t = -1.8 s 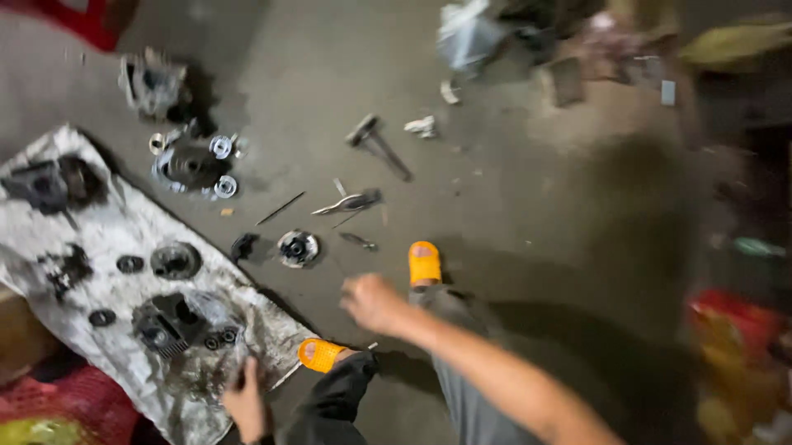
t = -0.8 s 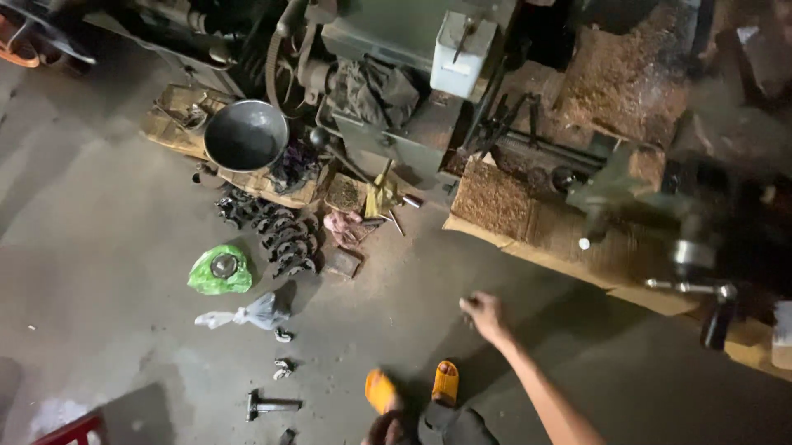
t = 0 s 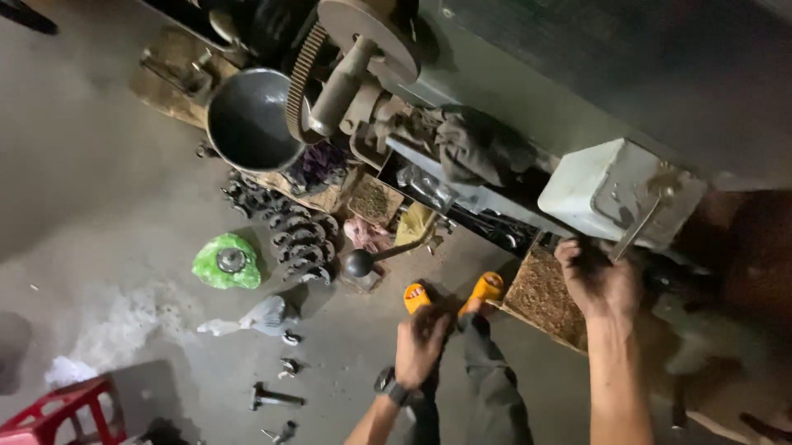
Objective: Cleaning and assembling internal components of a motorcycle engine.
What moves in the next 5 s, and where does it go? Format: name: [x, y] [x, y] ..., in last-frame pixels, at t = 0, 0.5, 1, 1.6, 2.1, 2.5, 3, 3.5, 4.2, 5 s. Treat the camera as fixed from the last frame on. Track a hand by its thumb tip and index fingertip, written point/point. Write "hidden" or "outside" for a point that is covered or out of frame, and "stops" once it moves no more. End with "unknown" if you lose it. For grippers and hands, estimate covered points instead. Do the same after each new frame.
grey metal toolbox lid: [485, 198] [459, 163] [484, 141] [652, 293] stops
small clear plastic parts bag: hidden hidden [419, 228] [551, 243] [557, 334] [547, 300] [548, 303] [551, 310] [570, 340] [614, 352]
left hand: [442, 318]/[443, 308] [409, 185]/[389, 152] [428, 227]/[425, 217] [548, 239]/[548, 242] [555, 330]/[545, 338] [555, 344]/[547, 340] [538, 340]/[541, 320] [541, 343]/[540, 324] [559, 355]/[548, 323] [609, 393]/[592, 364]
right hand: [595, 236]/[579, 231] [594, 220]/[575, 212] [606, 219]/[576, 218] [585, 258]/[574, 236] [592, 373]/[578, 332] [576, 328]/[566, 308] [569, 312]/[564, 307] [567, 324]/[562, 310] [595, 379]/[603, 336] [658, 353]/[655, 315]

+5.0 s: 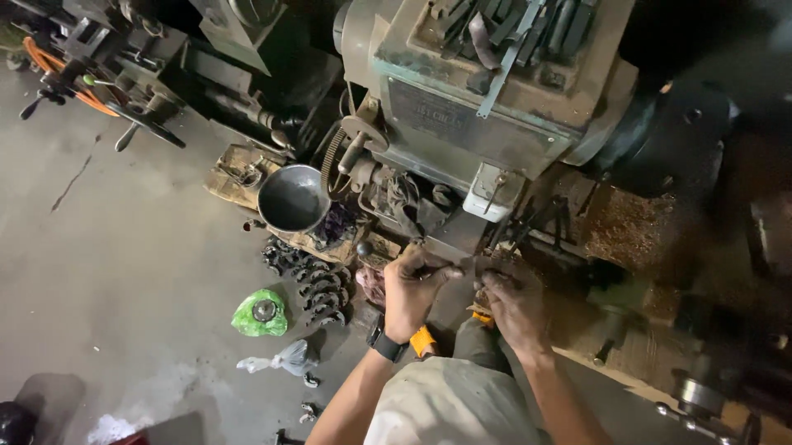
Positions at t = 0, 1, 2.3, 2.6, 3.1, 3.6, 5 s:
small clear plastic parts bag: [465, 268] [449, 263] [449, 266] [449, 265] [461, 271] [476, 283] [466, 292]
left hand: [455, 272]/[451, 263] [435, 268]/[436, 264] [439, 269]/[438, 266] [441, 271]/[442, 266] [450, 279]/[452, 270] [464, 290]/[463, 282] [465, 307]/[464, 279]
right hand: [488, 277]/[487, 263] [465, 277]/[461, 269] [458, 276]/[458, 266] [451, 280]/[451, 267] [472, 282]/[467, 274] [489, 283]/[480, 277] [475, 308]/[474, 300]

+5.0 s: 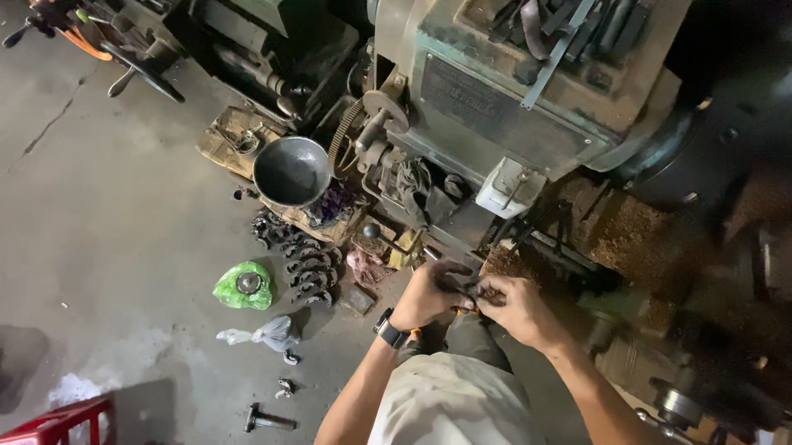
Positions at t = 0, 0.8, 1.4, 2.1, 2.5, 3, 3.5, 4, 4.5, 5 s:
grey metal toolbox lid: [449, 214] [449, 214] [449, 214] [449, 214] [480, 197] [473, 223] [456, 195] hidden hidden hidden
small clear plastic parts bag: [470, 287] [458, 268] [469, 290] hidden hidden hidden hidden hidden hidden hidden
left hand: [469, 301]/[470, 273] [448, 275]/[452, 265] [459, 292]/[460, 285] [416, 330]/[416, 326] [432, 271]/[431, 269] [452, 255]/[432, 232] [482, 366]/[471, 353] outside outside outside
right hand: [478, 303]/[477, 295] [503, 275]/[502, 265] [475, 293]/[474, 287] [495, 292]/[499, 293] [539, 290]/[535, 285] [539, 279]/[533, 279] [494, 337]/[491, 334] [471, 430]/[468, 428] outside [332, 409]/[331, 397]

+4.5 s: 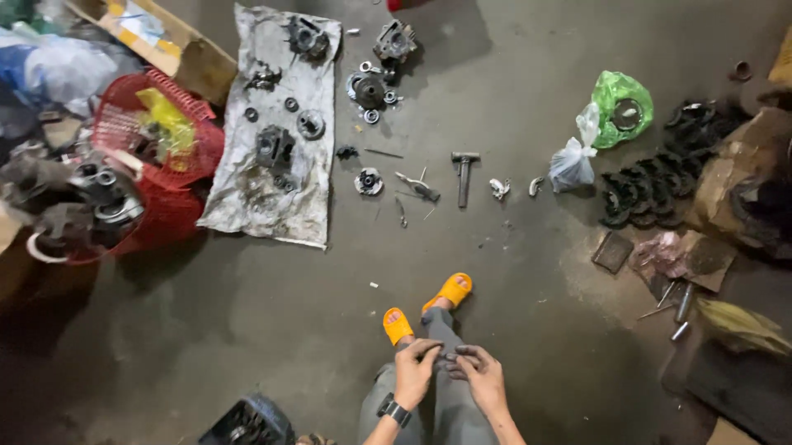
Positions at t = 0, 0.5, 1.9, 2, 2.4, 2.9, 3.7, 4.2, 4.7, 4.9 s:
round centrifugal clutch assembly: [369, 183] [369, 183] [368, 191] [371, 196] [387, 195] [389, 194] [387, 190] [387, 190] [388, 182] [389, 182]
small slip-joint pliers: [401, 213] [401, 213] [388, 181] [389, 174] [381, 175] [376, 180] [378, 183] [375, 176] stops
left hand: [436, 348]/[439, 344] [373, 206]/[376, 204] [359, 185]/[360, 183] [359, 188]/[360, 186] [378, 185]/[380, 183] [384, 189]/[382, 187] [383, 191]/[383, 191] [381, 189]/[383, 189] [384, 169]/[382, 169] [384, 169]/[382, 168]
right hand: [462, 357]/[460, 349] [442, 219]/[451, 214] [404, 205]/[404, 205] [403, 193]/[403, 194] [398, 188]/[399, 192] [392, 195]/[398, 202] [398, 192]/[401, 199] [402, 186]/[400, 196] [405, 195]/[404, 205] [403, 196]/[403, 205]

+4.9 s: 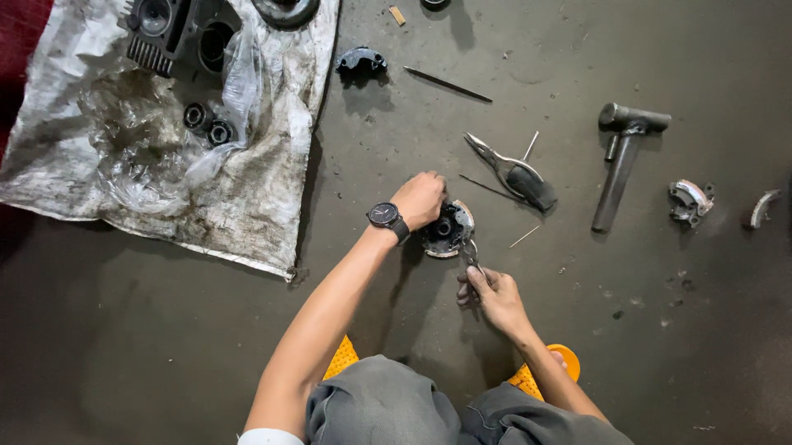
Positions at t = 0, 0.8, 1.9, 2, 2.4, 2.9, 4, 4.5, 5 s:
round centrifugal clutch assembly: [447, 229] [449, 222] [456, 243] [452, 243] [458, 246] [460, 243] [453, 232] [453, 232] [456, 239]
small slip-joint pliers: [473, 261] [473, 246] [517, 265] [517, 276] [498, 273] [491, 260] [494, 226] stops
left hand: [442, 196]/[436, 193] [449, 194]/[447, 190] [448, 256]/[473, 213] [439, 269]/[467, 216] [460, 284]/[475, 217] [464, 274]/[472, 214] [431, 171]/[436, 163] [434, 178]/[434, 169] [463, 225]/[463, 216]
right hand: [472, 269]/[461, 282] [467, 253]/[460, 266] [516, 276]/[513, 282] [514, 284]/[514, 286] [498, 288]/[502, 281] [496, 272]/[502, 262] [505, 232]/[519, 224] stops

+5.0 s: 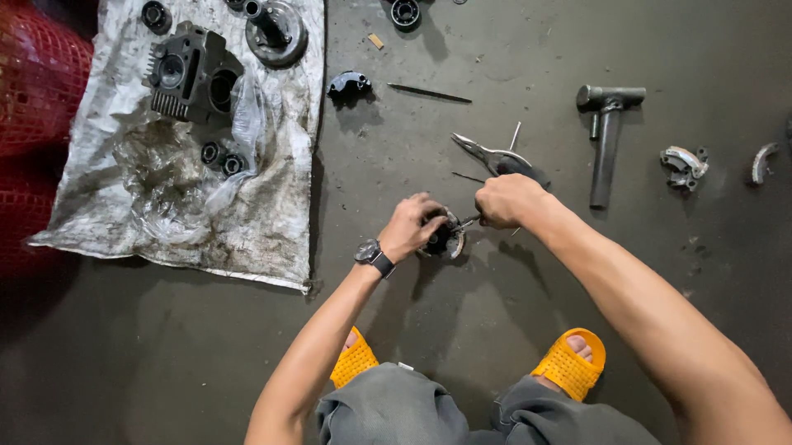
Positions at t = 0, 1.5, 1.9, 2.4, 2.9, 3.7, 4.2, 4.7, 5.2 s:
round centrifugal clutch assembly: [439, 234] [441, 232] [438, 232] [448, 242] [454, 266] [420, 259] [424, 268] [420, 263] [419, 218]
small slip-joint pliers: [470, 221] [473, 220] [477, 230] [495, 268] [490, 293] [548, 264] [551, 266] [548, 265] [555, 262]
left hand: [443, 218]/[442, 209] [434, 225]/[432, 213] [440, 259]/[407, 212] [445, 275]/[411, 207] [446, 298]/[430, 229] [393, 294]/[402, 203] [376, 301]/[413, 202] [375, 288]/[419, 211] [420, 249]/[406, 194]
right hand: [486, 220]/[498, 213] [489, 221]/[499, 215] [491, 235]/[502, 228] [492, 278]/[494, 268] [488, 308]/[496, 305] [550, 280]/[556, 267] [555, 282]/[563, 264] [556, 275]/[566, 258] [486, 231]/[488, 223]

